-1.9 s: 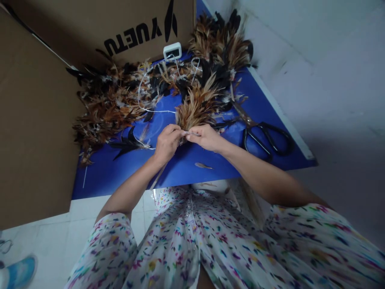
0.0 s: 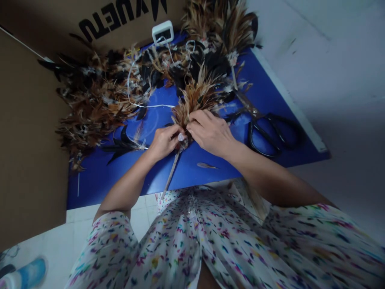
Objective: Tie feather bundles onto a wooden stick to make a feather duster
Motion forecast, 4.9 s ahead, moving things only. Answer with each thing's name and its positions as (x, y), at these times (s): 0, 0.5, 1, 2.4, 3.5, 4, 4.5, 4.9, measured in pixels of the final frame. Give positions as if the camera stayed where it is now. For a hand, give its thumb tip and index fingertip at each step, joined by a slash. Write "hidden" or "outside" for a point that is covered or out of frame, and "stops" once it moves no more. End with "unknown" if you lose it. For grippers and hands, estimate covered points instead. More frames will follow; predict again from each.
brown feather duster on wooden stick: (191, 111) (190, 113) (192, 112) (194, 108) (192, 105) stops
left hand: (187, 134)/(183, 137) (186, 138)/(177, 137) (188, 142)/(182, 141) (182, 140)/(186, 136) (183, 133)/(180, 134) (182, 128)/(174, 130) (178, 125)/(170, 129) (179, 125)/(172, 127)
right hand: (189, 128)/(189, 132) (185, 142)/(187, 145) (191, 131)/(185, 132) (193, 133)/(186, 132) (194, 125)/(192, 129) (198, 122)/(197, 126) (200, 123)/(201, 130) (199, 121)/(197, 127)

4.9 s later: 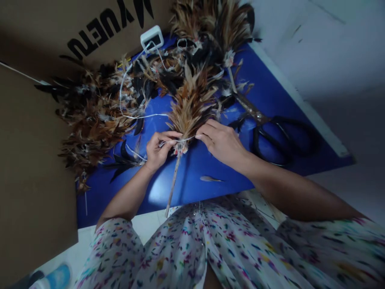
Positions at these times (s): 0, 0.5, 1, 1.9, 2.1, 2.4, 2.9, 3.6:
brown feather duster on wooden stick: (188, 116) (188, 119) (185, 120) (179, 122) stops
left hand: (177, 142)/(170, 144) (183, 141)/(176, 142) (184, 146)/(177, 143) (179, 146)/(181, 146) (179, 145)/(180, 146) (180, 146)/(179, 147) stops
right hand: (198, 134)/(197, 139) (200, 134)/(197, 139) (190, 145)/(192, 148) (185, 145)/(183, 139) (181, 150)/(179, 143) (185, 142)/(182, 143) (194, 142)/(189, 144) (194, 143)/(190, 144)

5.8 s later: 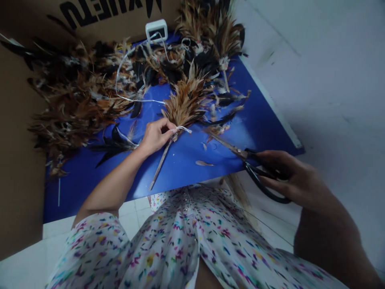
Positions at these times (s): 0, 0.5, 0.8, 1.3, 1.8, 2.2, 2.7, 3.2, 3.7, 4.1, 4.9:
large black-handled scissors: hidden (229, 148) (227, 139) (227, 139) (227, 139) (227, 139) (227, 139) (227, 139) (225, 145) (227, 147) (240, 161)
left hand: (179, 130)/(173, 132) (179, 130)/(173, 132) (179, 130)/(174, 133) (180, 132)/(176, 134) (178, 133)/(177, 136) (178, 133)/(177, 135) (181, 131)/(174, 129) (182, 131)/(175, 130) (181, 130)/(180, 126) (178, 127)/(176, 127) (176, 126)/(176, 127)

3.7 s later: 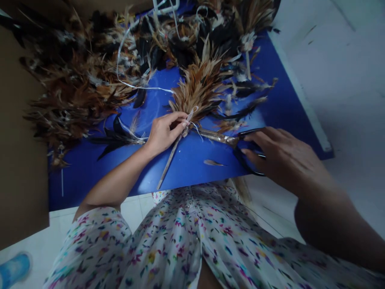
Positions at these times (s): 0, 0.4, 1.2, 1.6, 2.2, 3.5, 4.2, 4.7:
brown feather duster on wooden stick: (194, 96) (196, 96) (196, 96) (196, 96) (194, 97) (198, 97) (200, 97) (203, 95)
large black-handled scissors: (241, 144) (241, 147) (259, 167) (241, 150) (229, 148) (231, 150) stops
left hand: (189, 124)/(189, 120) (186, 121)/(184, 120) (185, 120)/(184, 120) (183, 119)/(184, 115) (183, 118)/(184, 115) (184, 121)/(183, 115) (184, 121)/(186, 118) (188, 125)/(187, 121)
right hand: (244, 148)/(244, 141) (253, 160)/(253, 147) (264, 183)/(255, 155) (234, 166)/(237, 137) (229, 160)/(228, 136) (227, 162)/(229, 139) (226, 163)/(230, 141) (228, 160)/(230, 140)

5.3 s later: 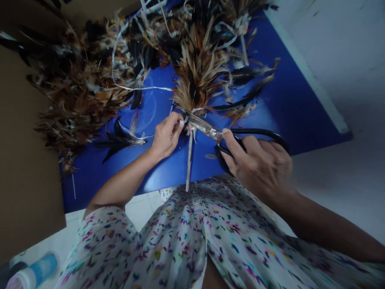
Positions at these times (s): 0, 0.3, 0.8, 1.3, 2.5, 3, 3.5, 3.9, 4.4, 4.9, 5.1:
large black-handled scissors: (224, 140) (224, 140) (224, 141) (225, 142) (277, 153) (262, 126) (261, 123) stops
left hand: (184, 123)/(183, 126) (185, 123)/(183, 126) (186, 124)/(184, 123) (180, 123)/(182, 120) (187, 134)/(195, 132) (187, 133)/(195, 130) (188, 136)/(196, 131) (184, 128)/(187, 124) (174, 109)/(174, 111) stops
right hand: (227, 151)/(224, 132) (225, 153)/(222, 133) (224, 151)/(224, 131) (225, 152)/(223, 133) (280, 164)/(271, 141) (277, 126)/(256, 122) (203, 111)/(201, 116) (194, 101)/(200, 110) (197, 95)/(205, 107) (193, 106)/(199, 116) (187, 119)/(191, 124)

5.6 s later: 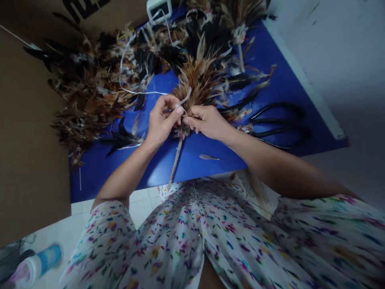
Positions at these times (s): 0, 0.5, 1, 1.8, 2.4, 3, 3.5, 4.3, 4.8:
brown feather duster on wooden stick: (191, 97) (191, 95) (189, 95) (186, 96) (187, 100) (182, 105) (186, 104) stops
left hand: (183, 109)/(179, 105) (189, 124)/(184, 123) (188, 125)/(187, 127) (186, 121)/(184, 121) (191, 126)/(186, 124) (193, 128)/(187, 129) (190, 129)/(185, 130) (189, 129)/(184, 130) (192, 134)/(180, 126)
right hand: (182, 120)/(189, 125) (180, 117)/(187, 122) (181, 119)/(188, 123) (185, 112)/(193, 108) (186, 117)/(192, 115) (186, 124)/(188, 127) (190, 129)/(186, 126) (186, 130)/(186, 130) (190, 129)/(190, 131)

